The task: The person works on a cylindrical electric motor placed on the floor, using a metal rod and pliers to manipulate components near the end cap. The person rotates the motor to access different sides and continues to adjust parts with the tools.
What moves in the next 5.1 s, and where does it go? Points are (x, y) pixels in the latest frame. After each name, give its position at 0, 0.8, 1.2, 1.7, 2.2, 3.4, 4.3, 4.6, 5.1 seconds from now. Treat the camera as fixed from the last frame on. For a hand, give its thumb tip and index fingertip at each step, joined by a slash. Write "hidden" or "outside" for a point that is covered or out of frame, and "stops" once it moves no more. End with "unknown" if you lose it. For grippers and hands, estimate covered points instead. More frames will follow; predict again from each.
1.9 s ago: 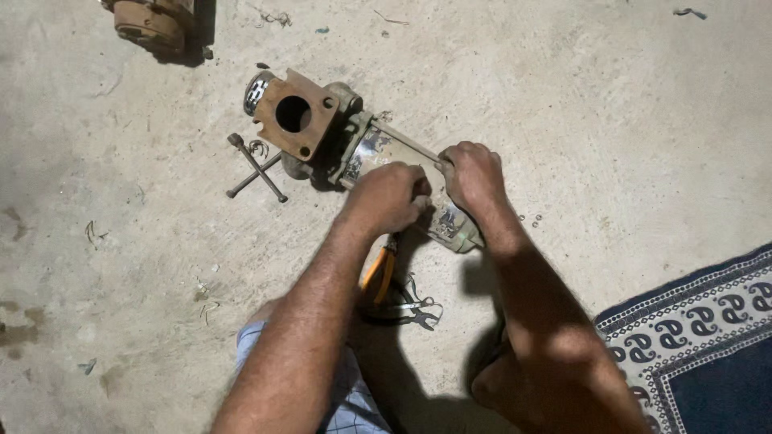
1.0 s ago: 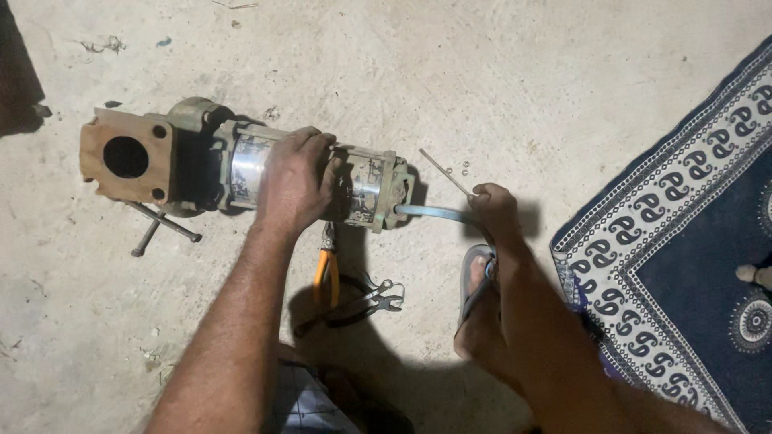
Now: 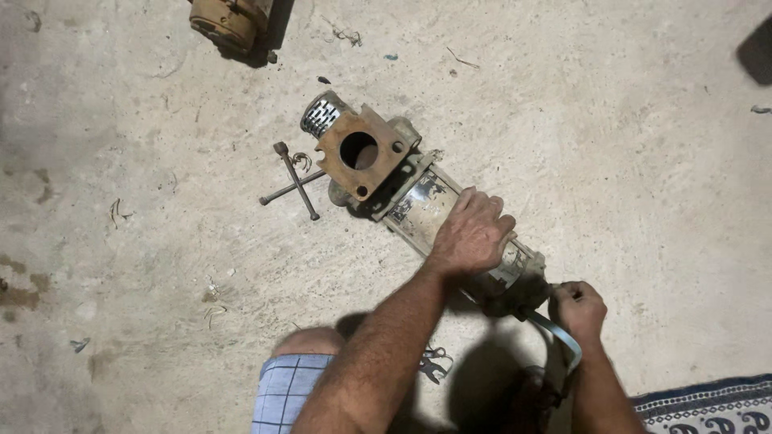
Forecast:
right hand: (559, 289)/(561, 292) (534, 273)/(531, 261) (535, 273)/(535, 267) (536, 275)/(534, 274) (532, 275)/(530, 271) (526, 276)/(531, 269) (530, 273)/(526, 265) stops

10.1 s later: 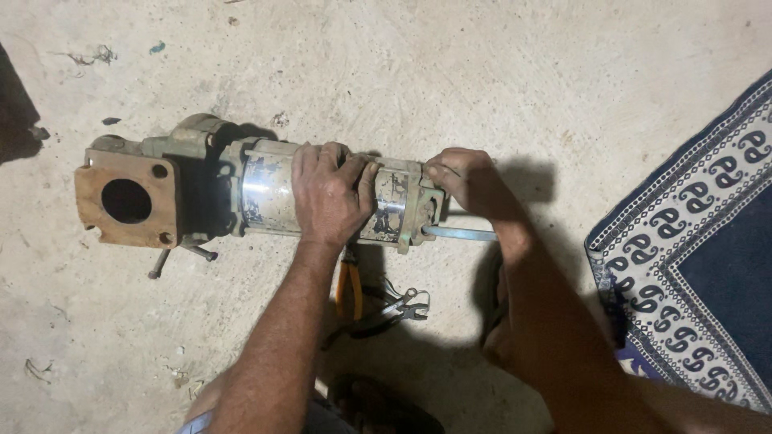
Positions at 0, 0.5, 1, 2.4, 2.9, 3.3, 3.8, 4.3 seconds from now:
right hand: (430, 175)/(427, 173) (431, 177)/(431, 175) (430, 170)/(431, 171) (455, 279)/(443, 275) (433, 182)/(432, 169) (425, 169)/(421, 171) (424, 165)/(420, 177) (425, 171)/(425, 168)

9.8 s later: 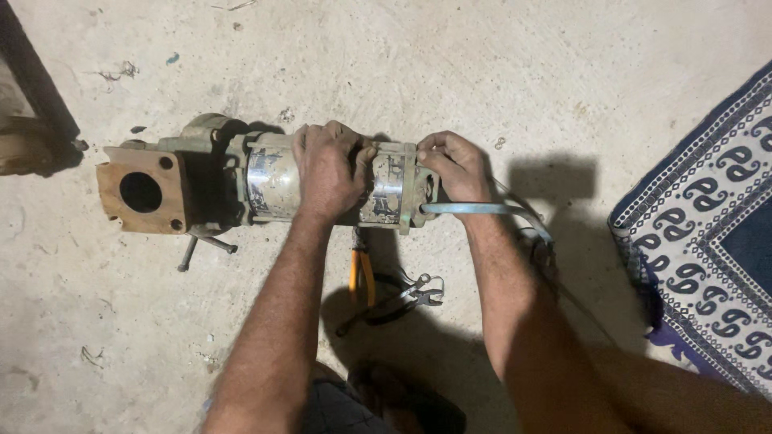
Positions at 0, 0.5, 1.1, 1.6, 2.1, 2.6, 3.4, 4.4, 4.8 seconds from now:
small metal nut: (502, 141) (502, 141) (502, 141) (502, 141) (502, 141) (499, 143) hidden (422, 224) (418, 223)
left hand: (371, 153)/(365, 149) (367, 163)/(363, 151) (367, 156)/(364, 148) (369, 161)/(363, 149) (358, 162)/(361, 148) (355, 171)/(361, 140) (330, 212)/(338, 233) (360, 204)/(370, 215) (362, 206)/(370, 217)
right hand: (421, 155)/(419, 150) (418, 154)/(414, 152) (417, 157)/(414, 152) (414, 155)/(412, 157) (411, 152)/(411, 154) (490, 147)/(502, 134) (444, 217)/(451, 217) (422, 220)/(424, 217) (419, 221)/(423, 216)

